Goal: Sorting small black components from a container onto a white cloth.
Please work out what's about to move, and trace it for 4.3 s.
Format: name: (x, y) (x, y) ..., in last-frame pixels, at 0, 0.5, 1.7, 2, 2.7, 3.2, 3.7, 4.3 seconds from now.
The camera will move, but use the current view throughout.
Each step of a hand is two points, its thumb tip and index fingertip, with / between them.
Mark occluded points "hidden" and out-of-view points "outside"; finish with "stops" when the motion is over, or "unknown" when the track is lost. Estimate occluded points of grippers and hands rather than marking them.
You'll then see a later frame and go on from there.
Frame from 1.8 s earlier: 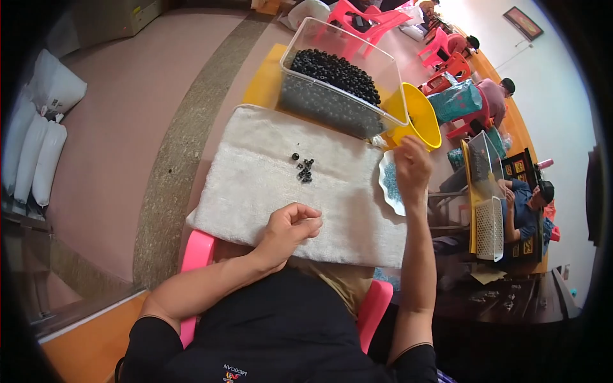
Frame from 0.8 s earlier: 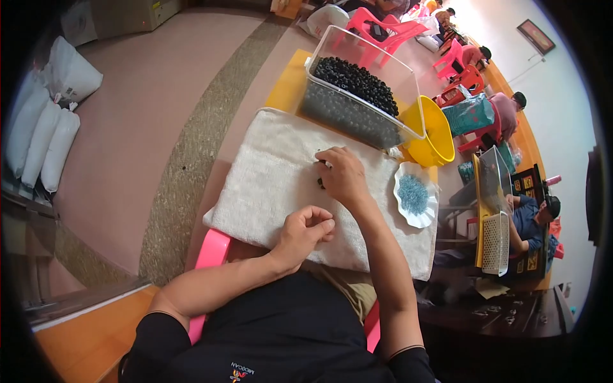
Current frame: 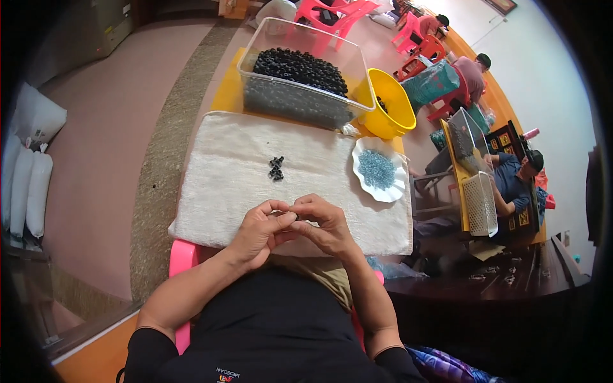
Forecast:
left hand: (289, 214)/(290, 208) (290, 215)/(289, 211) (293, 219)/(293, 215) (295, 219)/(295, 216) (299, 223)/(301, 220) (300, 225)/(302, 222) (292, 215)/(292, 212) (293, 214)/(293, 211)
right hand: (295, 225)/(292, 208) (295, 224)/(298, 212) (374, 200)/(376, 189) (380, 201)/(380, 195) (308, 223)/(305, 221) (306, 226)/(306, 222) (305, 181)/(303, 176) (295, 166)/(288, 158)

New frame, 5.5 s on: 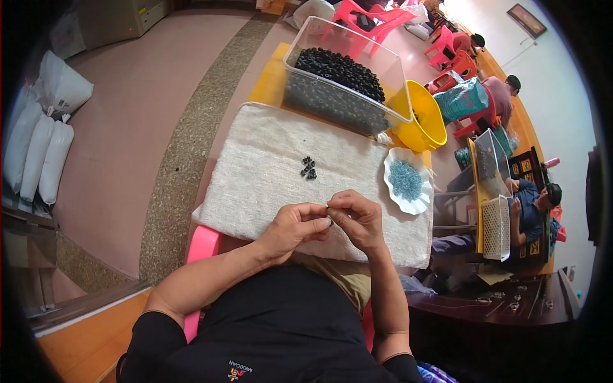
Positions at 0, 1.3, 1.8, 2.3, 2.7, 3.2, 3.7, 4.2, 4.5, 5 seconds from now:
round black bead: (329, 216) (332, 219) (329, 217) (328, 215) (328, 216) (328, 216) (336, 217) (434, 119) hidden hidden
right hand: (332, 213)/(330, 206) (336, 226)/(336, 220) (333, 225)/(332, 219) (332, 225)/(332, 210) (326, 224)/(332, 207) (326, 225)/(336, 204) (337, 221)/(343, 204) (437, 125)/(443, 116) (381, 123)/(388, 106) (377, 105)/(382, 104)

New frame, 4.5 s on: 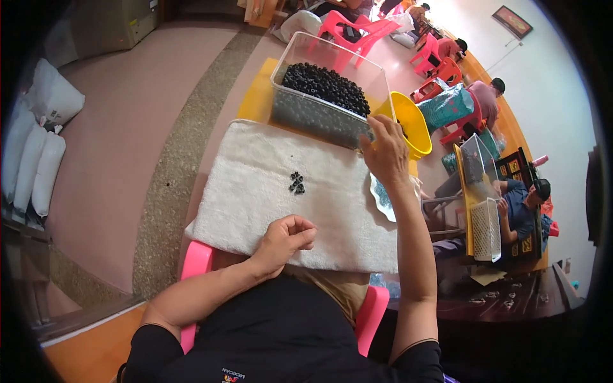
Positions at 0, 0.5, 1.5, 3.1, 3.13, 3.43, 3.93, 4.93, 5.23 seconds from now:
handful of black beads: hidden hidden (321, 103) (303, 174) stops
left hand: (314, 232)/(314, 230) (315, 234)/(316, 232) (325, 244)/(324, 244) (322, 237)/(322, 237) (321, 237)/(321, 237) (319, 237)/(320, 237) (317, 235)/(318, 234) (316, 237)/(317, 236) (318, 241)/(320, 240)
right hand: (367, 136)/(373, 119) (363, 118)/(367, 117) (329, 132)/(314, 114) (305, 181)/(302, 174) (303, 181)/(301, 174) (292, 184)/(295, 172) (332, 180)/(328, 165) (338, 145)/(339, 122) (352, 116)/(349, 108)

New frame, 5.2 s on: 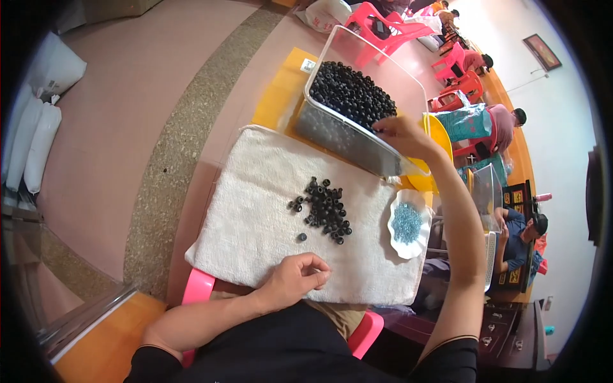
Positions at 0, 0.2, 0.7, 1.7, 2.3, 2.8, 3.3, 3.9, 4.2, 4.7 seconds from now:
handful of black beads: hidden hidden (364, 136) (377, 121) (420, 114) (322, 198) (320, 200) (324, 207) stops
right hand: (381, 137)/(378, 126) (363, 161)/(356, 129) (363, 152)/(357, 139) (362, 122)/(370, 128) (394, 105)/(400, 122) (316, 199)/(329, 202) (315, 209)/(324, 199) (356, 218)/(357, 213) (357, 200)/(356, 190) (352, 221)/(351, 210)

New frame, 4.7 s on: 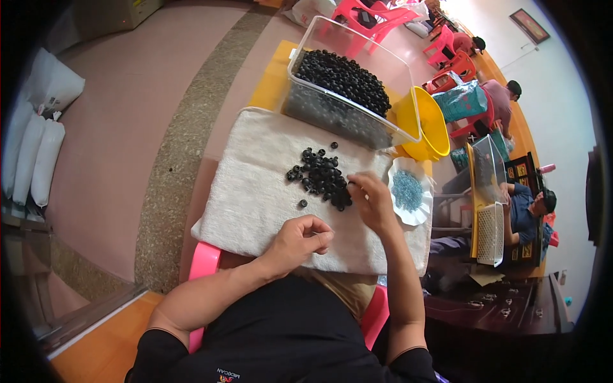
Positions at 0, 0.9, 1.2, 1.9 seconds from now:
round black bead: hidden (336, 210) (331, 231) (330, 240)
right hand: (353, 190)/(351, 179) (340, 218)/(342, 208) (333, 238)/(337, 229) (325, 250)/(331, 238)

